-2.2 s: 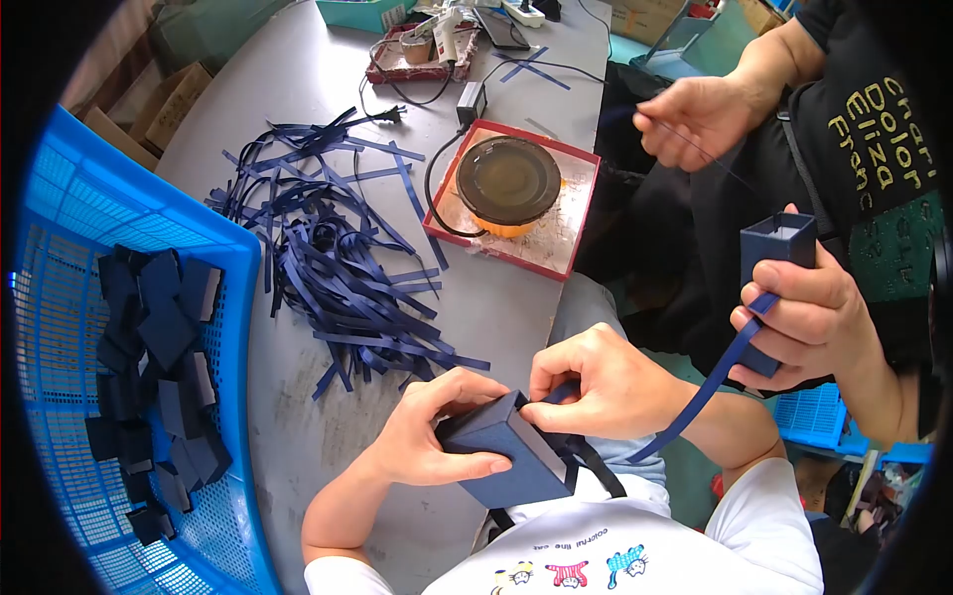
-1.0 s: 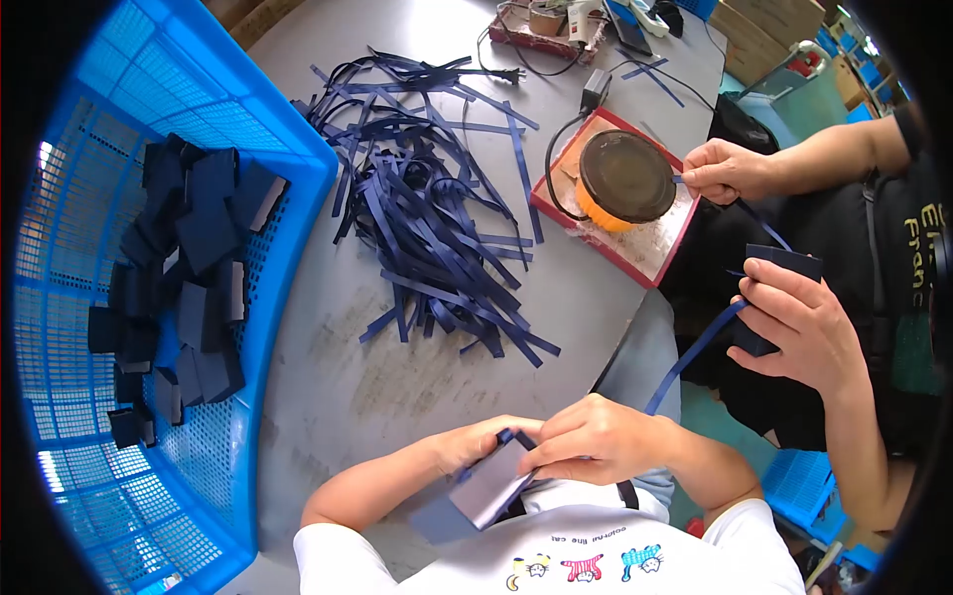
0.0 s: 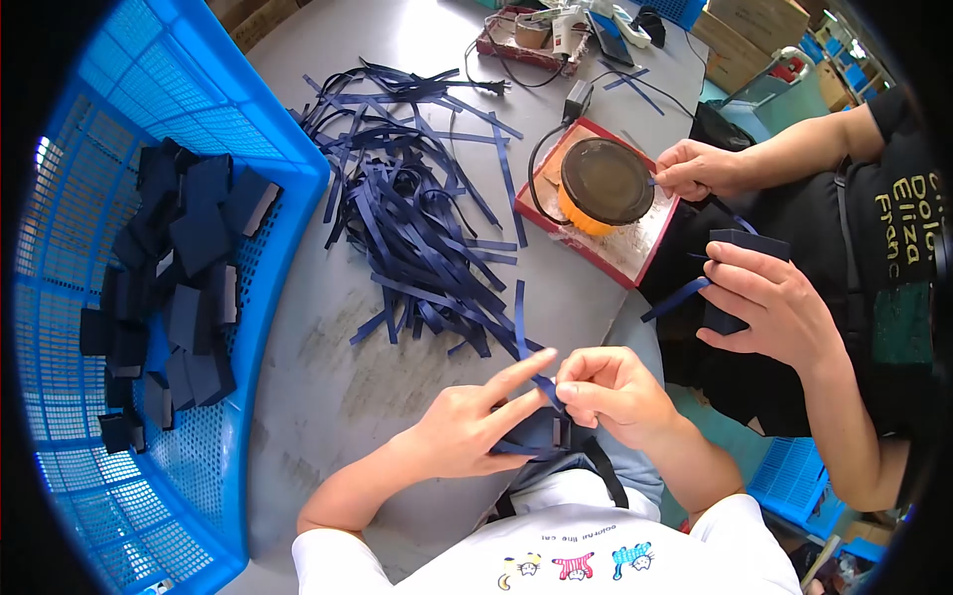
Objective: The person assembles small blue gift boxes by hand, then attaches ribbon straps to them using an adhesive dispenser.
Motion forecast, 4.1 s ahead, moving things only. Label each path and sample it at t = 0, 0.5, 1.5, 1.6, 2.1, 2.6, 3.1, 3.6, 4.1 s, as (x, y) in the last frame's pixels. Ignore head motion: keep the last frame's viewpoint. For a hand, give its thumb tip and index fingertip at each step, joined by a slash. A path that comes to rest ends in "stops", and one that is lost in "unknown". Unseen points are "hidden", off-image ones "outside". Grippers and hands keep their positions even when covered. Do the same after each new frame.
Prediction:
dark blue gift box: (536, 431) (549, 453) (567, 418) (567, 418) (567, 413) (537, 382) (536, 397) (539, 384) (521, 364)
navy ribbon strip: (521, 449) (526, 434) (551, 393) (551, 393) (549, 389) (508, 358) (502, 380) (505, 371) (497, 340)
navy ribbon strip: (533, 366) (592, 348) (664, 263) (663, 265) (665, 280) (657, 355) (623, 389) (612, 374) (608, 322)
left hand: (530, 446)/(555, 387) (545, 458)/(581, 388) (564, 414)/(594, 367) (564, 416)/(594, 368) (566, 413)/(594, 363) (531, 380)/(534, 316) (531, 408)/(541, 335) (535, 396)/(536, 325) (518, 358)/(509, 302)
right hand: (568, 389)/(564, 393) (629, 301)/(612, 315) (667, 208)/(666, 217) (665, 208)/(665, 216) (664, 220)/(667, 229) (622, 351)/(631, 349) (595, 406)/(608, 404) (596, 391)/(605, 368) (644, 297)/(631, 299)

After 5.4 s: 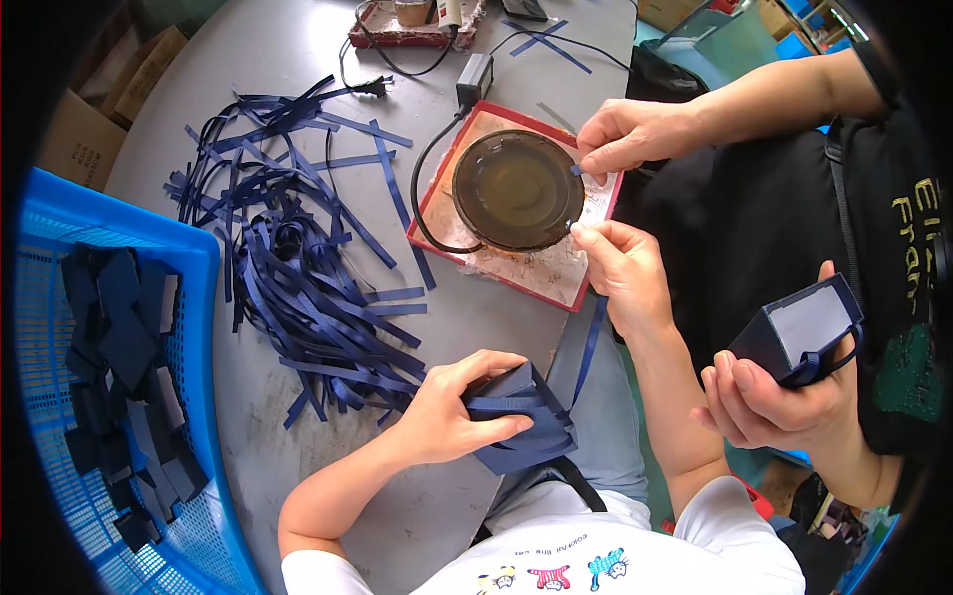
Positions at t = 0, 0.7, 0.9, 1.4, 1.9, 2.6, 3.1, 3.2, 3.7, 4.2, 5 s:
dark blue gift box: (521, 419) (493, 524) (492, 535) (488, 525) (420, 577) hidden hidden hidden hidden hidden hidden
dark blue gift box: hidden hidden hidden hidden hidden hidden hidden hidden (217, 456) (257, 512) (380, 517)
dark blue gift box: hidden hidden hidden hidden hidden hidden hidden hidden (285, 448) (254, 417) (254, 417)
dark blue gift box: hidden hidden hidden hidden hidden hidden hidden hidden (204, 369) (265, 332) (265, 332)
navy ribbon strip: (499, 405) (454, 516) (456, 531) (452, 516) (491, 550) hidden hidden hidden hidden hidden hidden
navy ribbon strip: (596, 327) (565, 479) (556, 494) (537, 476) (469, 512) hidden hidden hidden hidden hidden hidden
left hand: (530, 422)/(524, 365) (489, 539)/(487, 472) (492, 550)/(490, 486) (490, 534)/(480, 472) (418, 577)/(408, 525) outside (155, 477)/(147, 487) (159, 458)/(158, 471) (210, 463)/(195, 455) (281, 526)/(237, 514) (372, 523)/(342, 488)
right hand: (583, 224)/(581, 243) (533, 502)/(545, 503) (525, 517)/(543, 512) (516, 489)/(537, 477) (541, 398)/(526, 423) (418, 465)/(421, 459) (417, 448)/(423, 447) (419, 449)/(424, 449) (415, 456)/(418, 454) (419, 402)/(427, 391) (442, 386)/(442, 384)

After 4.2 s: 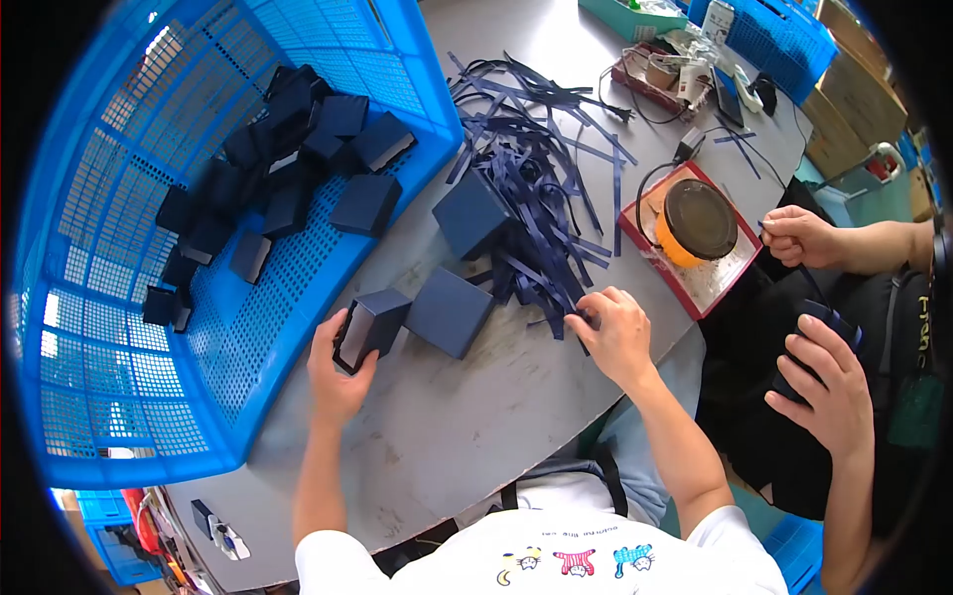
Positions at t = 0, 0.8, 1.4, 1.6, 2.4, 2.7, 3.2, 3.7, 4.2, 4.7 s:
dark blue gift box: (372, 327) (506, 377) (564, 402) (580, 395) (589, 391) (623, 386) (623, 387) (624, 374) (597, 351) (595, 358)
navy ribbon strip: hidden (597, 337) (598, 346) (597, 359) (681, 343) (714, 321) (720, 311) (719, 326) (681, 351) (664, 374)
left hand: (379, 355)/(355, 314) (493, 379)/(493, 336) (554, 422)/(595, 383) (584, 414)/(608, 367) (581, 392)/(612, 351) (619, 387)/(643, 356) (618, 388)/(641, 359) (615, 374)/(638, 336) (597, 347)/(614, 302) (592, 365)/(615, 313)
right hand: (583, 314)/(593, 309) (609, 308)/(608, 309) (622, 372)/(618, 370) (646, 357)/(633, 348) (702, 288)/(692, 300) (742, 261)/(737, 274) (740, 249)/(739, 263) (738, 266)/(736, 279) (667, 355)/(674, 366) (640, 382)/(651, 388)

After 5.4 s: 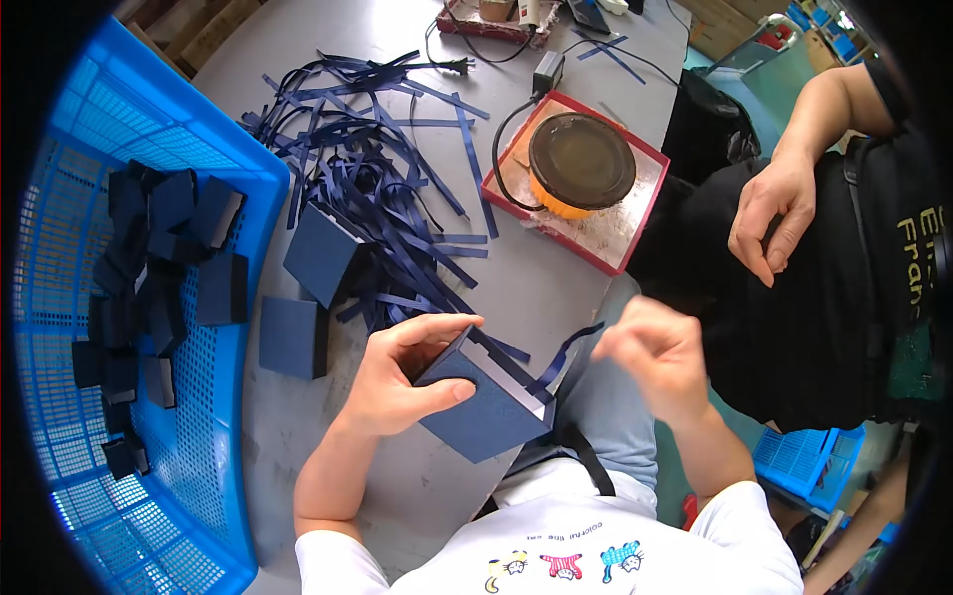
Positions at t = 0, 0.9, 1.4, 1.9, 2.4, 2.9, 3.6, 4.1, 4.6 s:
dark blue gift box: (485, 396) (547, 367) (570, 356) (553, 370) (536, 451) (533, 454) (509, 491) (484, 525) (497, 474)
navy ribbon strip: (566, 350) (640, 297) (642, 276) (656, 296) (608, 390) (586, 398) (497, 425) (463, 530) (498, 506)
navy ribbon strip: hidden hidden hidden hidden hidden hidden hidden (499, 355) (523, 416)
left hand: (477, 391)/(481, 319) (553, 362)/(557, 310) (579, 352)/(584, 304) (561, 362)/(564, 312) (536, 458)/(542, 384) (536, 461)/(539, 389) (464, 501)/(484, 426) (477, 522)/(519, 478) (505, 495)/(517, 442)
right hand: (612, 344)/(609, 358) (659, 199)/(649, 218) (638, 188)/(639, 205) (650, 228)/(658, 249) (581, 417)/(587, 412) (568, 416)/(577, 400) (565, 489)/(569, 479) (527, 369)/(529, 361) (560, 423)/(562, 417)

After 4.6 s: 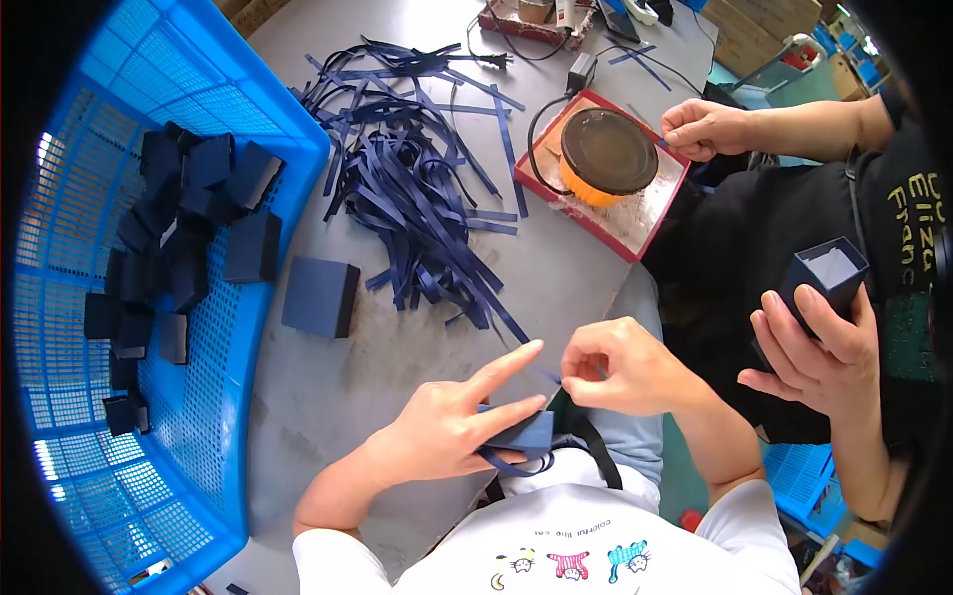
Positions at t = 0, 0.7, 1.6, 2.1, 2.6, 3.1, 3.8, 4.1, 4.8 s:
dark blue gift box: (515, 433) (545, 429) (571, 369) (560, 351) (530, 350) (526, 360) (529, 325) (487, 331) (584, 322)
navy ribbon strip: (514, 467) (524, 416) (547, 353) (537, 333) (501, 333) (499, 365) (498, 318) (467, 329) (574, 315)
navy ribbon strip: (545, 376) (614, 326) (650, 279) (664, 261) (641, 329) (622, 365) (606, 310) (605, 278) (664, 263)
left hand: (521, 458)/(538, 400) (547, 419)/(576, 371) (558, 370)/(584, 321) (550, 353)/(570, 301) (525, 353)/(539, 282) (527, 379)/(540, 293) (520, 334)/(523, 258) (483, 322)/(478, 270) (586, 330)/(598, 277)
right hand: (581, 384)/(582, 380) (656, 263)/(640, 260) unknown

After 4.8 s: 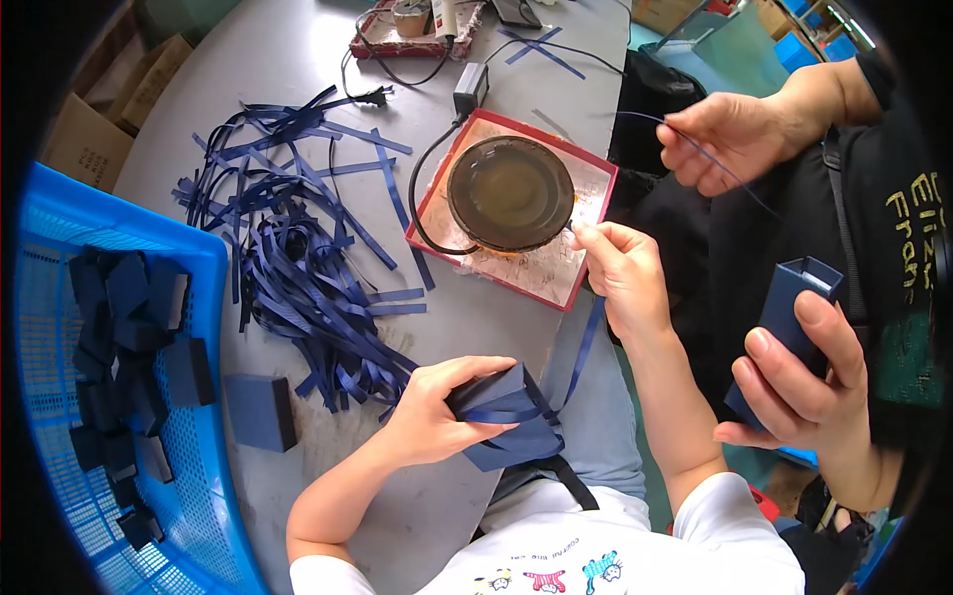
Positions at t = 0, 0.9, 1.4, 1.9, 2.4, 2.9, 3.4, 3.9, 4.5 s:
dark blue gift box: (506, 418) (474, 450) (458, 536) (456, 531) outside hidden hidden hidden hidden
dark blue gift box: (261, 412) (261, 412) (261, 412) (261, 412) (261, 412) (261, 412) (297, 448) (393, 522) (496, 525)
navy ribbon strip: (494, 414) (446, 432) (432, 538) (422, 525) hidden hidden hidden hidden hidden
navy ribbon strip: (591, 330) (570, 411) (517, 492) (504, 478) hidden hidden hidden hidden hidden
navy ribbon strip: hidden hidden hidden hidden (434, 431) (402, 425) (460, 484) (492, 445) (490, 423)
left hand: (511, 425)/(514, 364) (470, 446)/(468, 384) (458, 548)/(451, 481) (454, 537)/(442, 477) outside (309, 526)/(267, 496) (304, 477)/(274, 447) (381, 555)/(353, 492) (504, 530)/(539, 483)
right hand: (586, 225)/(581, 250) (559, 335)/(578, 359) (491, 518)/(512, 505) (480, 504)/(470, 466) (456, 407)/(446, 407) (448, 457)/(447, 459) (476, 493)/(461, 486) (489, 450)/(478, 454) (503, 384)/(492, 382)

